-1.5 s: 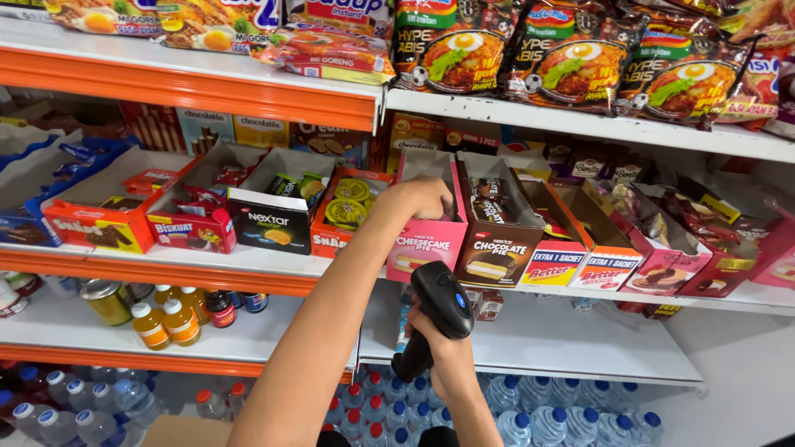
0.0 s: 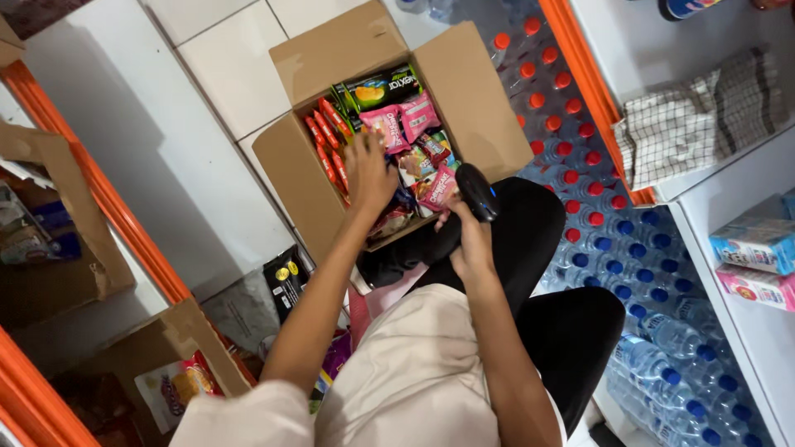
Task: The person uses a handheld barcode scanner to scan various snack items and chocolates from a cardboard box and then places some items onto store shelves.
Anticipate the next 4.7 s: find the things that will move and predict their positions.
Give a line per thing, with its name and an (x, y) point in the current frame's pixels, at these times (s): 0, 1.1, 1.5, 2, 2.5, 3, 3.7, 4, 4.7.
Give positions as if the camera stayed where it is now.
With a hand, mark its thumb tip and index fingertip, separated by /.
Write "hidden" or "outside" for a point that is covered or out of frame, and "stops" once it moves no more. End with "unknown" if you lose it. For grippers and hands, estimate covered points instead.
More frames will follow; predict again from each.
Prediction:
black handheld barcode scanner: (476, 192) (504, 267) (532, 319) outside outside (725, 341) (560, 232) (619, 259) (592, 347)
pink snack packet: (385, 127) (461, 164) (520, 202) outside hidden hidden hidden hidden hidden
pink snack packet: (439, 189) (439, 189) hidden hidden hidden hidden (474, 181) (472, 187) (521, 265)
left hand: (393, 170)/(377, 136) (424, 157)/(453, 143) (494, 195)/(518, 177) outside outside (591, 220)/(608, 213) (469, 206)/(468, 170) (462, 191)/(484, 171) (511, 265)/(553, 245)
right hand: (450, 202)/(454, 198) (486, 283)/(501, 259) (520, 338)/(534, 326) (787, 399)/outside outside (670, 340)/(678, 327) (532, 256)/(527, 250) (583, 273)/(586, 259) (598, 380)/(614, 349)

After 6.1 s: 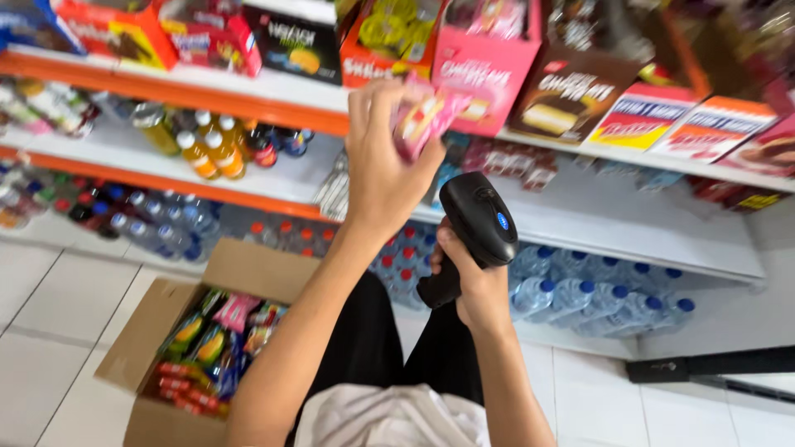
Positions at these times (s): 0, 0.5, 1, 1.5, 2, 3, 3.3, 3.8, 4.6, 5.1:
black handheld barcode scanner: (478, 220) (526, 202) (513, 193) (336, 266) (293, 329) (288, 344) (320, 334) (499, 214) (605, 183) (554, 185)
pink snack packet: (426, 117) (504, 10) outside hidden hidden hidden hidden outside stops
pink snack packet: (236, 310) (236, 310) (236, 310) (236, 310) (232, 326) (259, 294) (291, 275) (431, 190) (531, 23) (518, 25)
left hand: (430, 146)/(412, 103) (519, 29)/outside (510, 40)/(502, 14) (286, 322)/(286, 313) (243, 341)/(212, 334) (271, 325)/(234, 298) (304, 304)/(271, 273) (426, 225)/(431, 196) (523, 42)/(539, 9) (528, 38)/(500, 46)
right hand: (440, 237)/(445, 223) (486, 212)/(488, 201) (472, 205)/(475, 197) (321, 290)/(324, 286) (285, 353)/(288, 352) (291, 371)/(288, 348) (318, 360)/(324, 337) (457, 228)/(459, 205) (559, 194)/(555, 176) (514, 201)/(513, 184)

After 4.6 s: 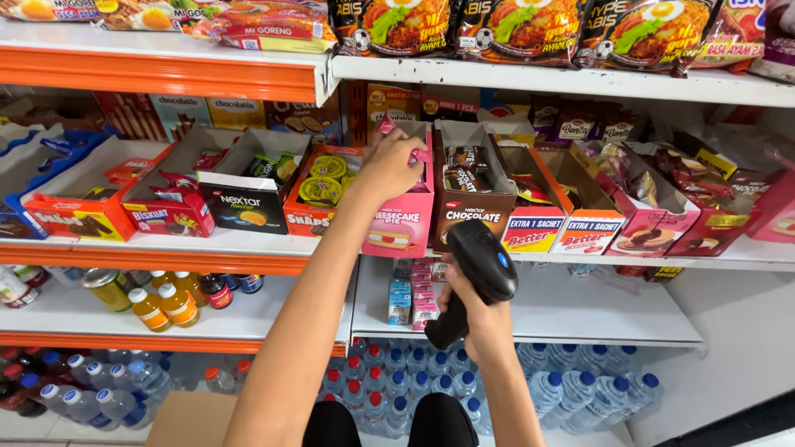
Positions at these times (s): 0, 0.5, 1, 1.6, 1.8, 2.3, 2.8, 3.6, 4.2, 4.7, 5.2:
black handheld barcode scanner: (482, 261) (449, 267) (354, 365) outside outside outside outside (251, 429) (261, 438) outside outside
pink snack packet: (417, 154) (409, 156) (389, 169) hidden hidden hidden hidden hidden hidden hidden hidden
left hand: (414, 167)/(420, 145) (416, 164)/(400, 170) (288, 386)/(292, 376) outside outside outside outside outside outside outside outside
right hand: (450, 273)/(448, 260) (421, 283)/(420, 270) (335, 394)/(334, 380) outside outside outside outside outside outside outside outside

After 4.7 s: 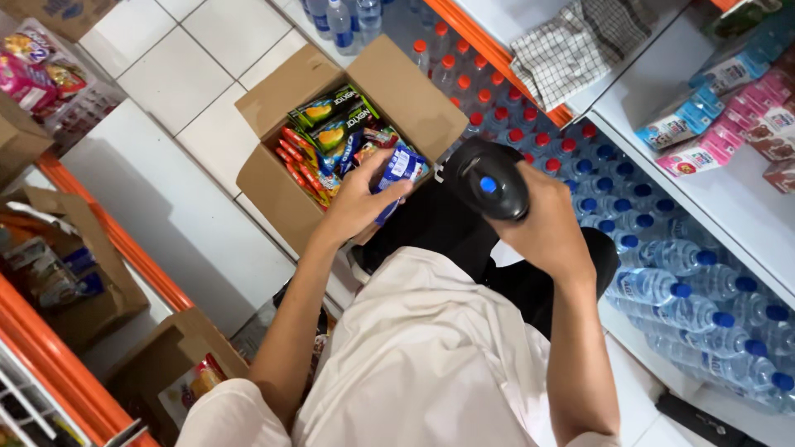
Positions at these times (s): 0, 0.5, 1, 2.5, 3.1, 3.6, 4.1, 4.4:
black handheld barcode scanner: (487, 180) (477, 214) (521, 183) (514, 149) (445, 132) (424, 130) (419, 134) (416, 132)
blue Oreo packet: (397, 174) (419, 181) (461, 203) (428, 141) (277, 148) (312, 157) (353, 152) (363, 167)
left hand: (410, 189)/(404, 158) (428, 199)/(423, 164) (455, 214)/(471, 183) (419, 152)/(420, 136) (288, 154)/(286, 149) (332, 163)/(313, 151) (364, 150)/(349, 150) (363, 144)/(346, 128)
right hand: (486, 210)/(495, 184) (478, 242)/(478, 205) (493, 198)/(491, 193) (460, 170)/(489, 141) (418, 159)/(423, 150) (405, 148)/(406, 144) (401, 152)/(402, 149) (398, 155)/(399, 152)

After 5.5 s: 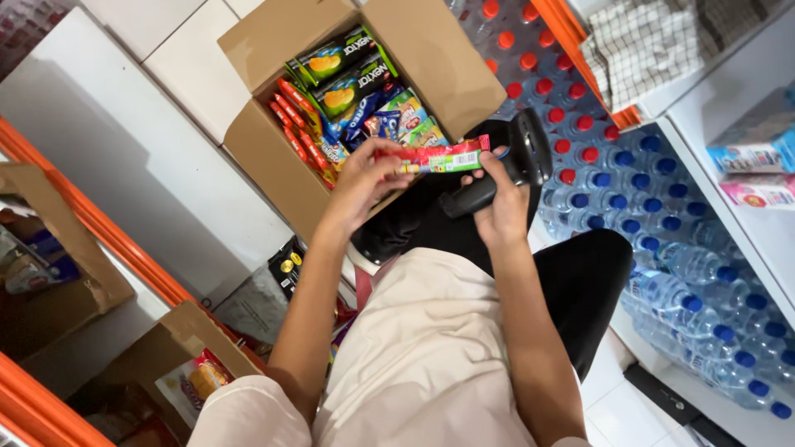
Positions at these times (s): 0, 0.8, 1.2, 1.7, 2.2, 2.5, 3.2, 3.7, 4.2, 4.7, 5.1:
black handheld barcode scanner: (529, 147) (580, 270) (589, 265) (617, 220) (594, 189) (535, 165) outside outside hidden hidden outside
red snack bar: (442, 158) (492, 172) (483, 179) (541, 191) (512, 168) (439, 135) outside hidden outside outside outside
left hand: (391, 157)/(396, 147) (494, 216)/(491, 195) (492, 220)/(495, 184) (548, 256)/(570, 164) (506, 226)/(512, 182) (444, 179)/(445, 146) outside unknown
right hand: (483, 157)/(496, 153) (587, 298)/(597, 269) (581, 289)/(601, 264) (558, 227)/(580, 213) (529, 201)/(551, 193) (486, 178)/(502, 170) outside outside unknown

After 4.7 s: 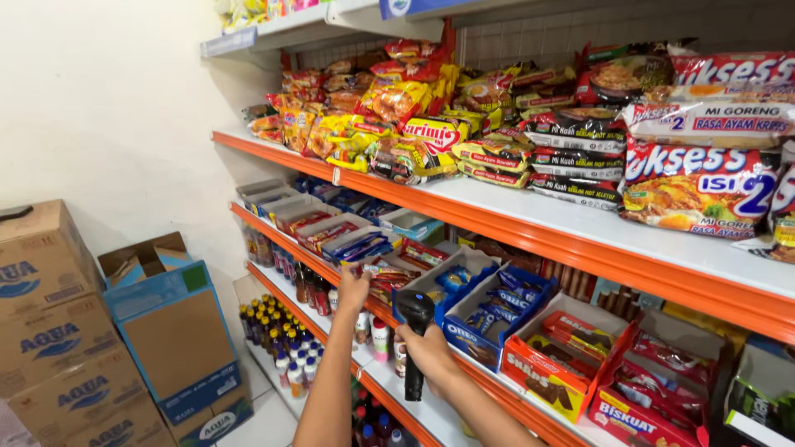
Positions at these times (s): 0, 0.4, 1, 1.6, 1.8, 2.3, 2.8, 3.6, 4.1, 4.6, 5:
black handheld barcode scanner: (416, 310) (422, 314) outside outside outside outside outside outside outside outside outside
left hand: (368, 272)/(358, 265) (374, 275)/(376, 276) outside outside outside outside outside outside outside outside outside
right hand: (398, 329)/(396, 335) (406, 329)/(404, 335) outside outside outside outside outside outside outside outside outside

